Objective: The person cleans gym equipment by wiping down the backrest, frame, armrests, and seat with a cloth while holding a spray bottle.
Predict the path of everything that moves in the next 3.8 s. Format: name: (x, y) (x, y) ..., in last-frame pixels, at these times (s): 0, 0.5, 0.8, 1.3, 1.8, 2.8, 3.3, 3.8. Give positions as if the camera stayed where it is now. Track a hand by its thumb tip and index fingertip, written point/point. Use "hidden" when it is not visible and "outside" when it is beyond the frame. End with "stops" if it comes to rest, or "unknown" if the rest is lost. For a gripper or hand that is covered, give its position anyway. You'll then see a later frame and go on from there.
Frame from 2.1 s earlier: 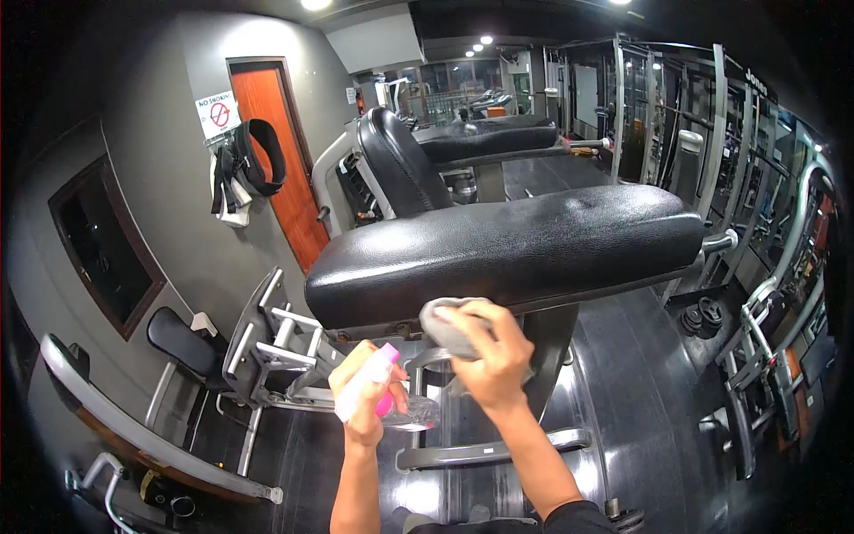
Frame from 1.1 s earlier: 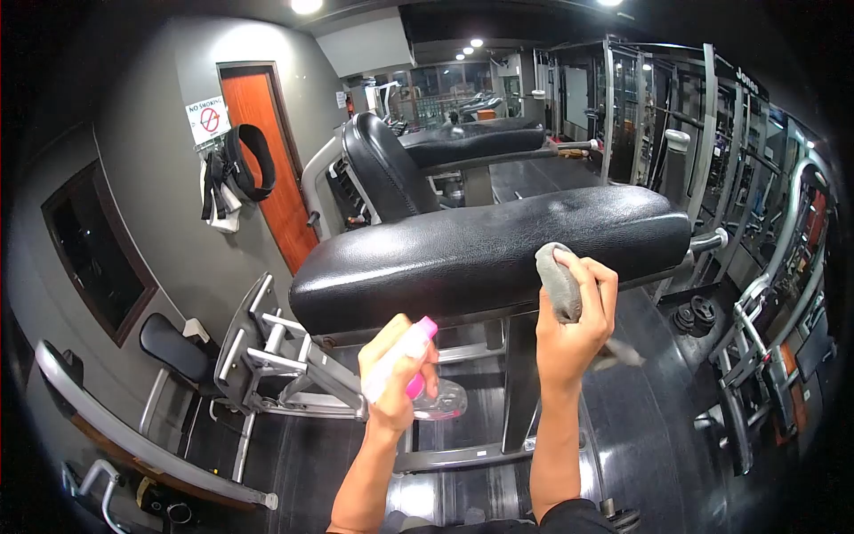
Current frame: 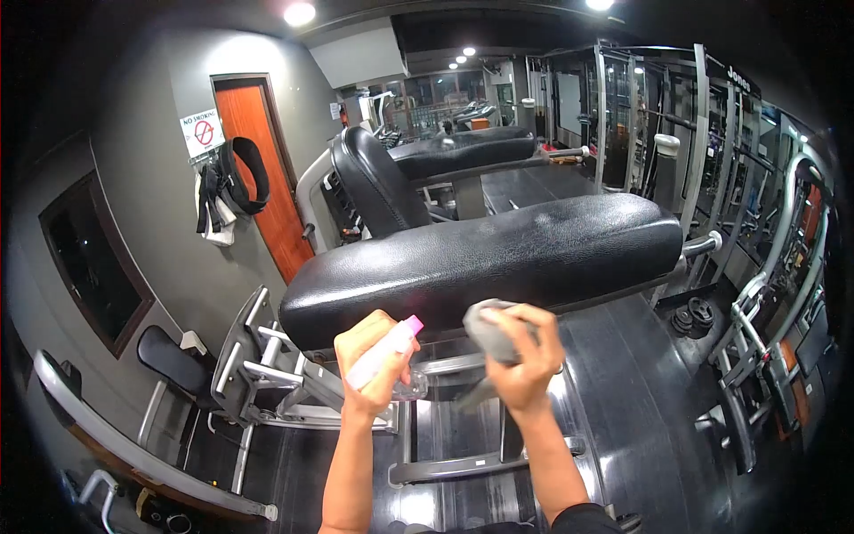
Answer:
clear spray bottle with pink nozzle: (395, 366) (396, 367) (399, 366) (399, 369) (485, 349) (497, 347) (495, 351) (506, 352)
gray cleaning cloth: (491, 332) (484, 331) (562, 284) (601, 273) (616, 279) (548, 311) (572, 314) (573, 314)
left hand: (407, 346)/(411, 349) (409, 346)/(413, 346) (409, 345)/(416, 347) (408, 344)/(415, 350) (507, 329)/(509, 332) (518, 329)/(507, 335) (518, 331)/(506, 336) (525, 324)/(519, 333)
right hand: (492, 345)/(490, 312) (486, 343)/(483, 315) (550, 290)/(564, 256) (591, 274)/(605, 244) (600, 284)/(615, 252) (543, 327)/(551, 285) (573, 328)/(578, 292) (570, 331)/(576, 294)

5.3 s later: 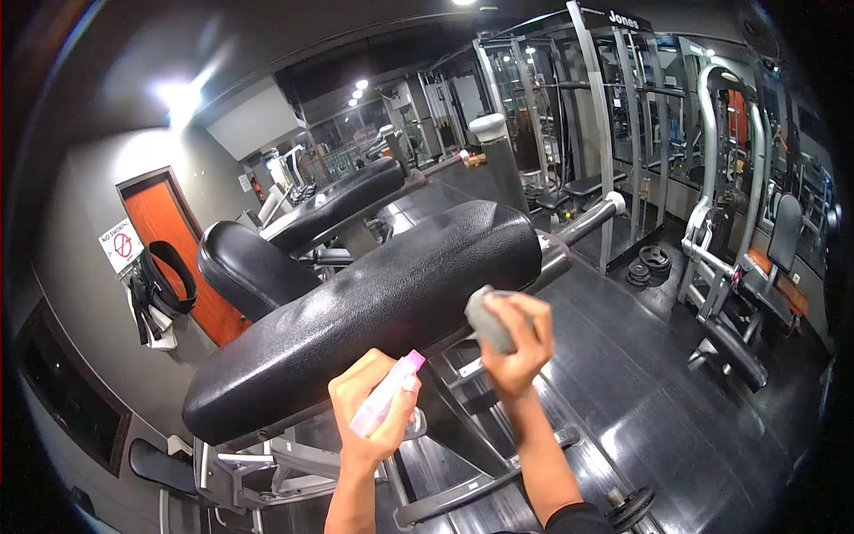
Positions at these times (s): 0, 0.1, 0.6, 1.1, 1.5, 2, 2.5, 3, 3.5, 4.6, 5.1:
clear spray bottle with pink nozzle: (394, 402) (394, 403) (379, 433) (265, 506) (243, 497) (232, 500) (214, 496) (227, 491) (235, 493) (261, 489) (283, 479)
gray cleaning cloth: (488, 322) (532, 292) (447, 388) (340, 468) (291, 469) (284, 457) (256, 470) (253, 467) (277, 454) (311, 444) (334, 432)
left hand: (412, 384)/(412, 384) (412, 383)/(411, 383) (387, 406)/(396, 415) (248, 488)/(271, 490) (232, 475)/(249, 481) (226, 483)/(239, 484) (207, 484)/(224, 490) (217, 475)/(237, 483) (226, 478)/(245, 486) (252, 474)/(275, 479) (271, 466)/(298, 469)
right hand: (489, 324)/(491, 298) (524, 292)/(538, 263) (435, 390)/(440, 365) (335, 469)/(336, 449) (289, 472)/(279, 455) (282, 447)/(276, 440) (255, 464)/(248, 458) (260, 468)/(243, 454) (278, 448)/(267, 439) (309, 439)/(304, 433) (329, 433)/(325, 422)

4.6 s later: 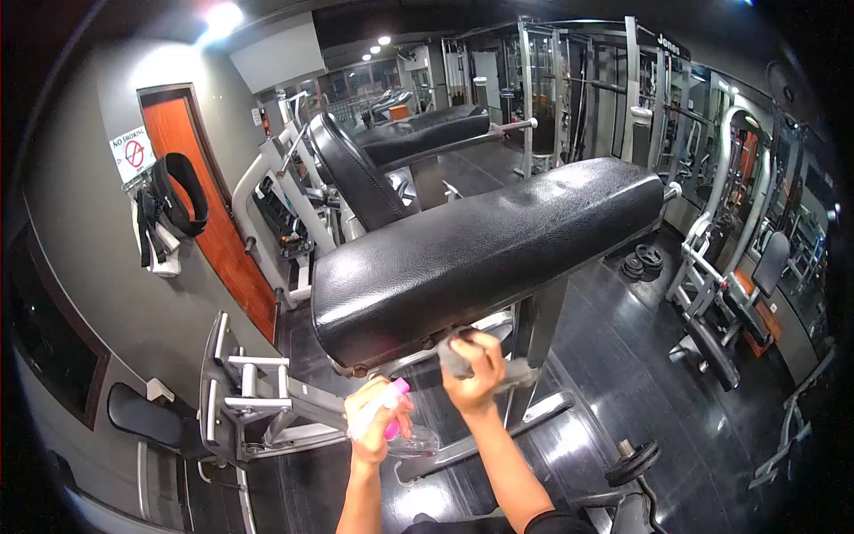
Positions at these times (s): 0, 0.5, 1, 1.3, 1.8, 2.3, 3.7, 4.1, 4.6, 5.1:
clear spray bottle with pink nozzle: (396, 422) (441, 398) (491, 377) (506, 373) (510, 368) (521, 364) (587, 335) (603, 323) (620, 299) (617, 301)
gray cleaning cloth: (455, 356) (482, 340) (541, 311) (542, 313) (538, 314) (573, 299) (611, 270) (616, 266) (643, 243) (653, 240)
left hand: (392, 401)/(408, 407) (439, 381)/(448, 386) (489, 361)/(495, 364) (506, 357)/(507, 360) (518, 347)/(514, 356) (528, 343)/(525, 354) (589, 318)/(576, 328) (604, 305)/(592, 317) (625, 279)/(607, 294) (621, 282)/(603, 295)
right hand: (447, 353)/(454, 343) (467, 345)/(480, 327) (534, 312)/(544, 288) (532, 319)/(537, 294) (525, 317)/(541, 301) (560, 301)/(572, 282) (599, 274)/(612, 249) (609, 271)/(619, 250) (636, 243)/(646, 231) (642, 243)/(655, 229)

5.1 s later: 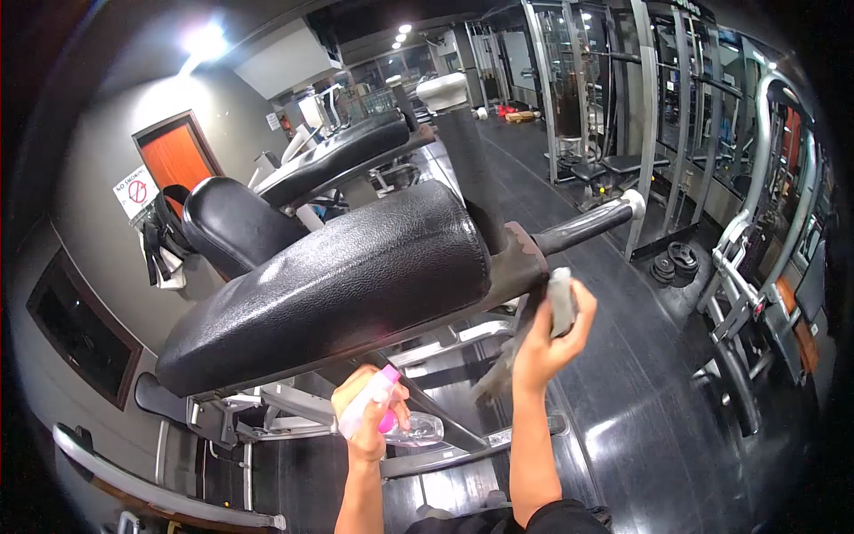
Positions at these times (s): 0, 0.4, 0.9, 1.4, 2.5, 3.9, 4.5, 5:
clear spray bottle with pink nozzle: (391, 413) (373, 430) (335, 441) (328, 450) (306, 453) (321, 456) stops
gray cleaning cloth: (559, 302) (454, 355) (395, 402) (370, 398) (404, 386) (412, 418) (405, 422) (419, 427)
left hand: (376, 397)/(398, 392) (354, 416)/(379, 412) (319, 419)/(340, 422) (320, 434)/(338, 440) (303, 436)/(319, 442) (321, 437)/(333, 447) stops
right hand: (539, 305)/(564, 284) (438, 357)/(454, 341) (395, 403)/(384, 390) (380, 402)/(355, 391) (399, 394)/(400, 376) (403, 418)/(416, 409) (396, 421)/(408, 415) (416, 423)/(429, 416)

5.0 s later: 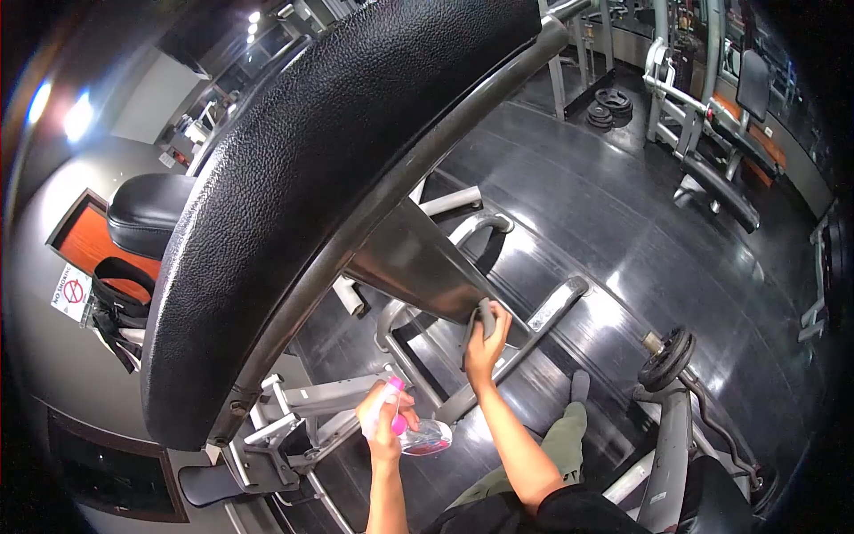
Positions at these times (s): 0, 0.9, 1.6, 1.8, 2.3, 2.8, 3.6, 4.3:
clear spray bottle with pink nozzle: (403, 421) (445, 380) (432, 410) (433, 414) (426, 419) (432, 421) (447, 408) (450, 404)
gray cleaning cloth: (483, 322) (496, 325) (482, 306) (475, 316) (468, 331) (471, 323) (493, 327) (512, 330)
left hand: (389, 397)/(407, 402) (436, 343)/(446, 342) (423, 380)/(435, 384) (422, 384)/(435, 393) (407, 389)/(424, 398) (415, 388)/(432, 400) (440, 379)/(450, 389) (445, 375)/(454, 389)
right hand: (476, 320)/(486, 303) (498, 324)/(509, 308) (476, 315)/(491, 288) (470, 329)/(479, 297) (461, 335)/(475, 314) (463, 335)/(476, 305) (486, 334)/(499, 313) (506, 330)/(518, 319)

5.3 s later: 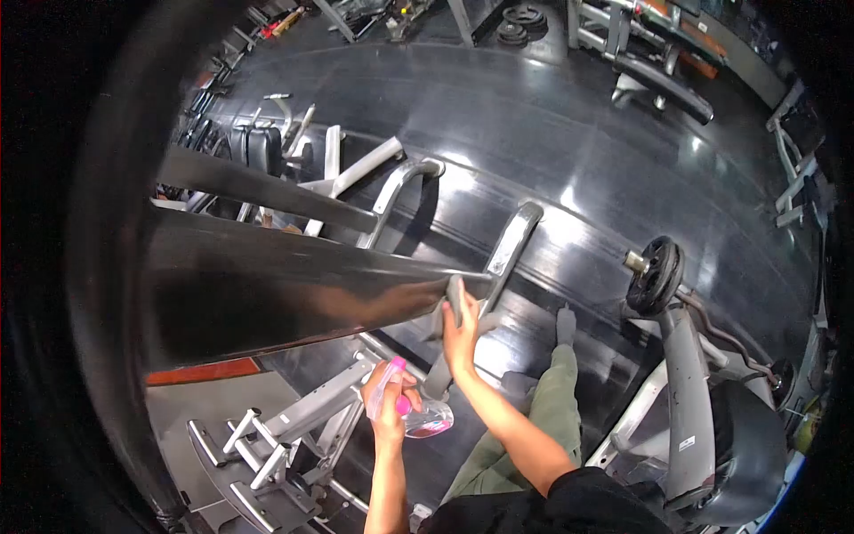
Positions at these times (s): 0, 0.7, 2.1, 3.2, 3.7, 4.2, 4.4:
clear spray bottle with pink nozzle: (408, 403) (424, 418) (497, 73) outside outside outside outside
gray cleaning cloth: (455, 300) (553, 297) (540, 49) outside outside outside outside
left hand: (393, 375)/(408, 382) (412, 396)/(439, 388) (491, 42)/(503, 60) outside outside outside outside
right hand: (445, 305)/(459, 281) (559, 275)/(547, 244) (538, 28)/(504, 45) outside/(513, 11) (525, 7)/outside (574, 7)/outside outside

